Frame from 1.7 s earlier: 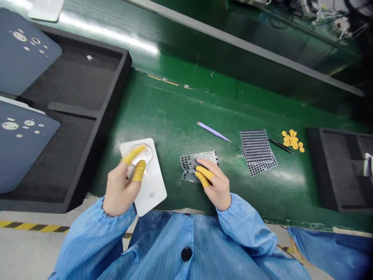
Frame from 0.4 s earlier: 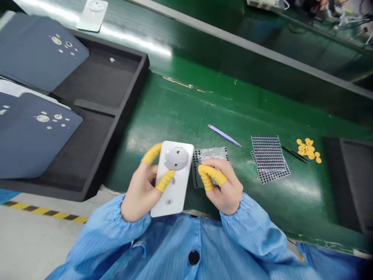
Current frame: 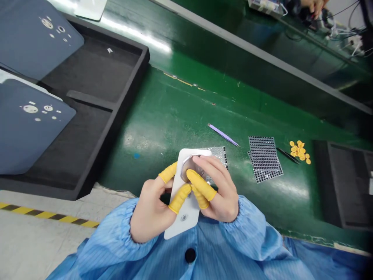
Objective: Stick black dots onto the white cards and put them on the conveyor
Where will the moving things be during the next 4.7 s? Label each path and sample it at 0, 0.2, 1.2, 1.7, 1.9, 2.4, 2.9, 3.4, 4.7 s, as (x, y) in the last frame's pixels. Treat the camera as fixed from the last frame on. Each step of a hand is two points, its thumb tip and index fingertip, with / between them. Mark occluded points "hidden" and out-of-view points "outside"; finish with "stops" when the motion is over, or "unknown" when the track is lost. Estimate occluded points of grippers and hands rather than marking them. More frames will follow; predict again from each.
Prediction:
white card with round camera plate: (186, 192) (188, 194) (194, 195) (195, 198) (179, 182) (175, 170) stops
purple tweezers: (223, 135) (223, 135) (223, 135) (223, 135) (223, 135) (215, 137) (188, 158) (190, 158) (194, 165)
left hand: (189, 196)/(192, 184) (192, 195)/(195, 188) (198, 187)/(204, 180) (201, 187)/(198, 187) (192, 165)/(191, 158) (169, 173)/(172, 170) (169, 172)/(171, 166) (168, 174)/(170, 172) (171, 177)/(173, 171)
right hand: (197, 189)/(187, 178) (196, 190)/(187, 175) (204, 180)/(215, 157) (202, 182)/(211, 157) (214, 157)/(216, 138) (215, 146)/(210, 132) (198, 164)/(183, 158) (194, 167)/(183, 160) (200, 171)/(185, 167)

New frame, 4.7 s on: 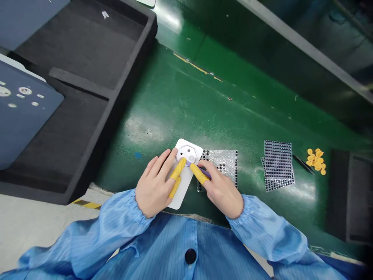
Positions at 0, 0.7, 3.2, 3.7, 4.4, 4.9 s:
white card with round camera plate: (182, 173) (175, 170) (272, 184) (287, 197) (309, 215) (309, 215)
clear sheet of black dots, partly used: (219, 169) (219, 169) (219, 169) (219, 169) (215, 169) (220, 187)
purple tweezers: (201, 170) (242, 135) stops
white card with round camera plate: (147, 2) (147, 2) (147, 2) outside outside (195, 164)
left hand: (175, 180)/(177, 172) (161, 214)/(169, 196) (266, 261)/(301, 258) outside (236, 50)/(256, 13) (216, 190)/(209, 178)
right hand: (207, 176)/(190, 170) (240, 143)/(235, 131) (344, 224)/(323, 201) unknown

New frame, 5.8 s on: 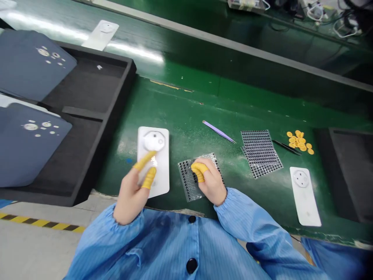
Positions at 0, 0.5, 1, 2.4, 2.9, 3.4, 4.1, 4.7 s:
clear sheet of black dots, partly used: (199, 177) (209, 156) (209, 156) (209, 156) (209, 156) (209, 156) (204, 172) (201, 174)
white card with round camera plate: (153, 161) (185, 181) (186, 177) (186, 184) (186, 178) (183, 179) stops
left hand: (164, 172)/(154, 153) (197, 195)/(185, 163) (198, 199)/(181, 158) (196, 182)/(192, 170) (195, 178)/(190, 168) (191, 171)/(186, 169) (195, 180)/(195, 175) (186, 177)/(190, 168)
right hand: (199, 171)/(192, 166) (203, 173)/(191, 171) (199, 183)/(190, 172) (202, 180)/(208, 158) (198, 175)/(205, 157) (195, 175)/(201, 154) (207, 179)/(203, 169) (199, 167)/(195, 167)

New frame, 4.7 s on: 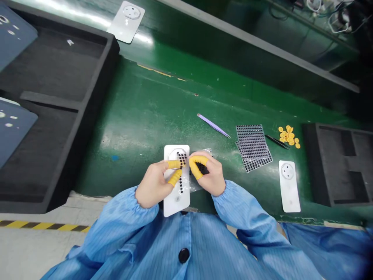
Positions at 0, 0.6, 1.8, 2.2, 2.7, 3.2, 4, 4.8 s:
clear sheet of black dots, partly used: (195, 170) (199, 152) stops
white card with round camera plate: (177, 180) (182, 185) (184, 193) (180, 195) (179, 191) (153, 212) (188, 233) (265, 222)
left hand: (178, 174)/(183, 165) (182, 194)/(180, 164) (186, 182)/(186, 165) (183, 184)/(185, 184) (182, 171)/(185, 169) (188, 156)/(183, 173) (235, 166)/(220, 190) (305, 217)/(293, 216)
right hand: (192, 164)/(188, 163) (190, 182)/(175, 174) (198, 168)/(205, 146) (194, 178)/(202, 157) (190, 174)/(199, 145) (208, 181)/(206, 150) (275, 224)/(268, 190) (307, 186)/(319, 161)

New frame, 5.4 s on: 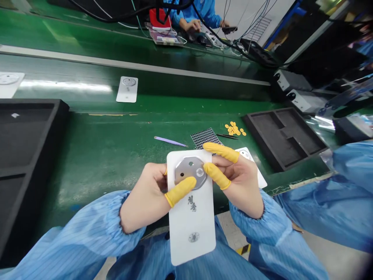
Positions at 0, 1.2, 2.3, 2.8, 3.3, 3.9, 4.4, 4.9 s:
clear sheet of black dots, partly used: (142, 168) (142, 168) (166, 187) (163, 188) (161, 189) (153, 190) (153, 190) (163, 187)
white card with round camera plate: (191, 204) (245, 171) stops
white card with round camera plate: (127, 89) (133, 85) (148, 176) (162, 165) (102, 190) (138, 198) (142, 198) (143, 193)
left hand: (201, 185)/(197, 188) (144, 86)/(144, 88) (155, 191)/(154, 183) (159, 183)/(164, 186) (107, 201)/(105, 179) (148, 212)/(134, 186) (155, 216)/(129, 185) unknown
right hand: (207, 166)/(207, 145) (196, 180)/(190, 166) (161, 191)/(150, 186) (147, 181)/(139, 176) (166, 184)/(161, 180) (152, 196)/(132, 196) (148, 206)/(131, 194) (162, 194)/(155, 178)

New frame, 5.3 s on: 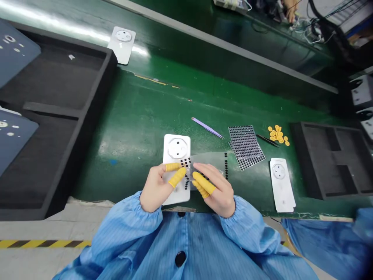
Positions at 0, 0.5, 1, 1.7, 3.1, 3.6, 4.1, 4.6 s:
clear sheet of black dots, partly used: (203, 170) (198, 173) (196, 169) (202, 168) (202, 168) (202, 168) (198, 164) (203, 164)
white card with round camera plate: (176, 169) (179, 166) (154, 166) (179, 175) (292, 184) (289, 186) stops
white card with round camera plate: (122, 44) (122, 44) (122, 44) (122, 44) (122, 44) (157, 58) (155, 58) (180, 158)
left hand: (188, 171)/(185, 166) (182, 177)/(190, 167) (159, 171)/(138, 143) (186, 189)/(175, 155) unknown
right hand: (197, 184)/(193, 174) (193, 174)/(185, 168) (193, 161)/(188, 156) (182, 179)/(175, 166) (294, 171)/(305, 157) (289, 183)/(299, 168) (207, 167)/(207, 163) (213, 169)/(217, 156)

